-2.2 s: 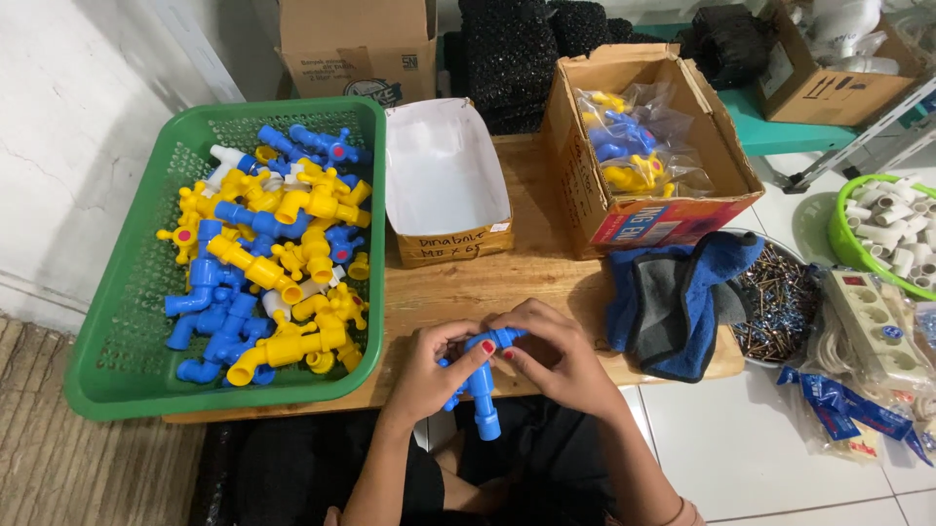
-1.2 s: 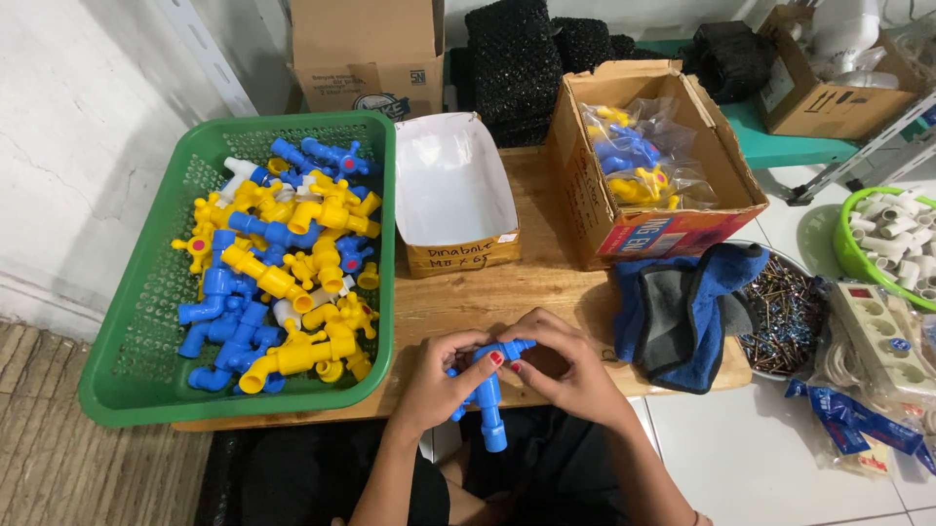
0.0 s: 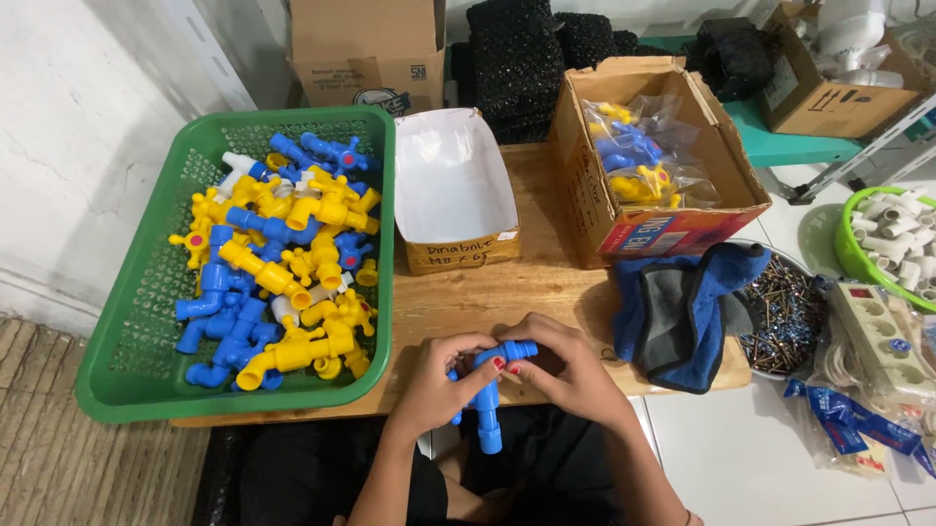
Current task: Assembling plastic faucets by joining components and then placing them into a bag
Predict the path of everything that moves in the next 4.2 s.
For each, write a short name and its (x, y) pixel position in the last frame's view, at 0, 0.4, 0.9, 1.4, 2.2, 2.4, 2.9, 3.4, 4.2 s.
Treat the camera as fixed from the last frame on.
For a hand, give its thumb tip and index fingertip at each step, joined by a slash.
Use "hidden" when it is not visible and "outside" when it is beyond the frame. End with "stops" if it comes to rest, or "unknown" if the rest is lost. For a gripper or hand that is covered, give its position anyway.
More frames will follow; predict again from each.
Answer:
right hand: (504, 365)/(499, 346) (511, 364)/(513, 363) (508, 358)/(515, 355) (510, 362)/(505, 342) (515, 348)/(531, 363) (512, 354)/(524, 362) (514, 358)/(526, 365) (514, 356)/(526, 365) (513, 360)/(528, 372)

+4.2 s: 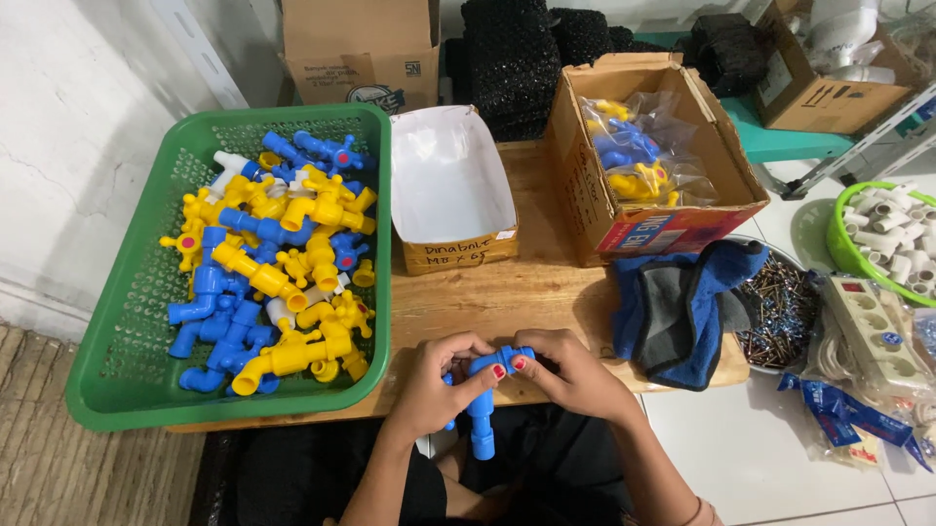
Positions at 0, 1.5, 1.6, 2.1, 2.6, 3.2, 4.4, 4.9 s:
right hand: (513, 362)/(527, 373) (510, 372)/(507, 344) (511, 371)/(509, 343) (510, 371)/(504, 340) (508, 369)/(502, 344) (512, 357)/(507, 357) stops

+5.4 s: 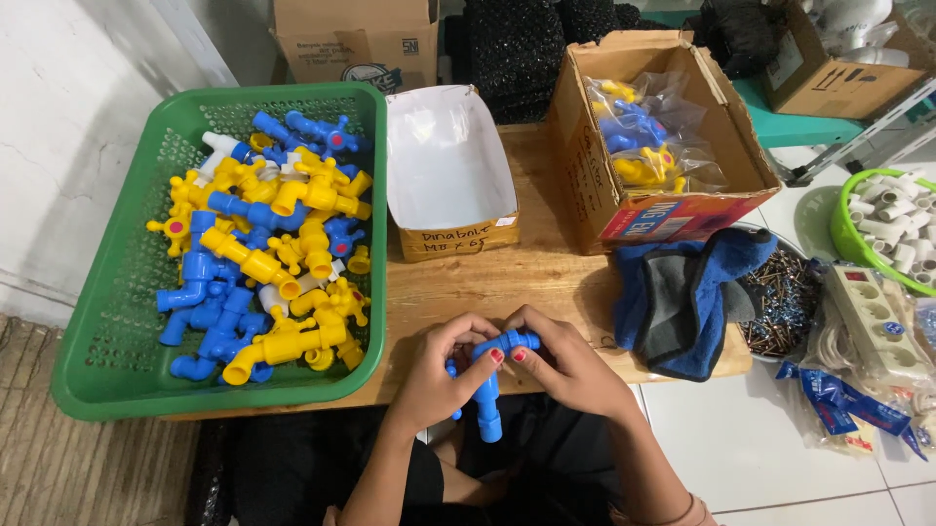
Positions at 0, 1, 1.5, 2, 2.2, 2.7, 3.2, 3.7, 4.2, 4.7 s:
blue plastic faucet body: (484, 384) (507, 357) (495, 340) (490, 339) (488, 341) (489, 342) (488, 344) (489, 345) (494, 353) (498, 351)
blue plastic faucet nozzle: (525, 340) (559, 338) (547, 320) (541, 308) (539, 309) (543, 313) (542, 312) (542, 314) (540, 320) (543, 311)
left hand: (502, 352)/(499, 344) (482, 326)/(501, 296) (516, 333)/(523, 293) (510, 328)/(515, 289) (510, 330)/(515, 293) (510, 330)/(516, 297) (510, 331)/(518, 299) (509, 333)/(517, 300) (513, 330)/(512, 316) (528, 320)/(525, 317)
right hand: (512, 350)/(511, 345) (522, 338)/(519, 319) (554, 331)/(540, 313) (538, 318)/(534, 292) (534, 321)/(534, 296) (528, 325)/(531, 303) (528, 324)/(529, 300) (529, 325)/(530, 301) (525, 333)/(527, 309) (538, 307)/(523, 309)

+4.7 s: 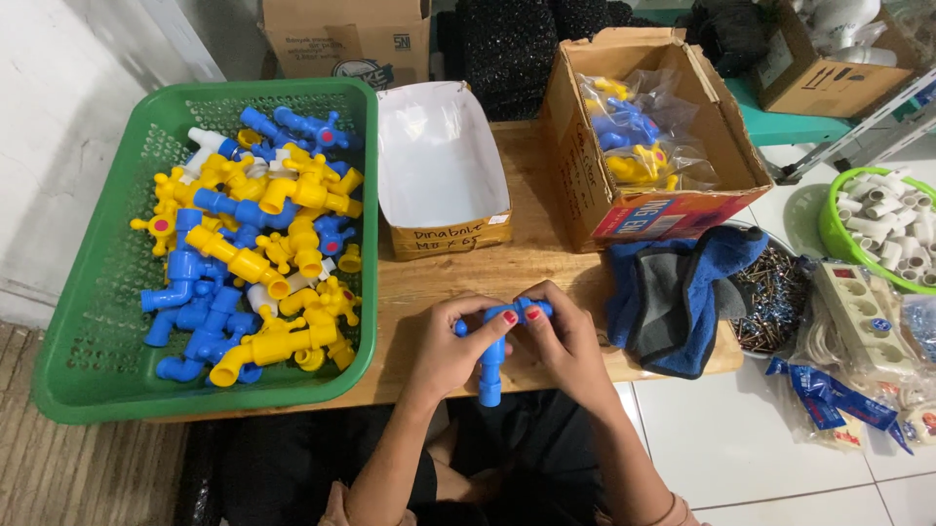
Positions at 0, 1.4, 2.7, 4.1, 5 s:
blue plastic faucet body: (491, 351) (487, 369) (483, 370) stops
blue plastic faucet nozzle: (537, 310) (533, 327) (523, 328) (511, 332) (524, 332)
left hand: (521, 319)/(519, 316) (507, 340)/(503, 334) (510, 335)/(507, 339) (510, 335)/(510, 331) (512, 339)/(511, 342)
right hand: (532, 306)/(517, 308) (517, 346)/(511, 317) (508, 343)/(505, 316) stops

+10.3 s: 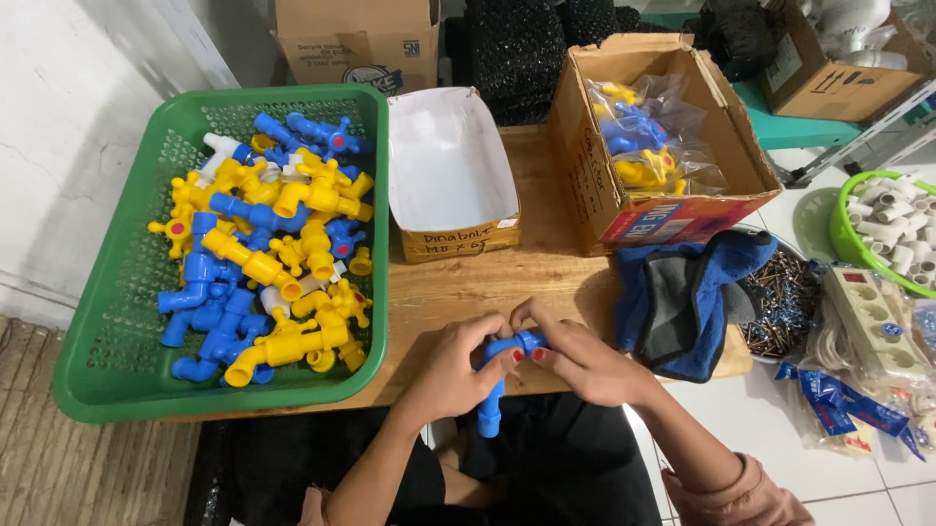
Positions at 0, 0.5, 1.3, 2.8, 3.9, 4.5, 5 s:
right hand: (529, 349)/(507, 329) (529, 337)/(509, 338) (523, 355)/(518, 334) (523, 361)/(524, 348) (526, 365)/(519, 341) (522, 368)/(520, 333) (521, 358)/(519, 347)

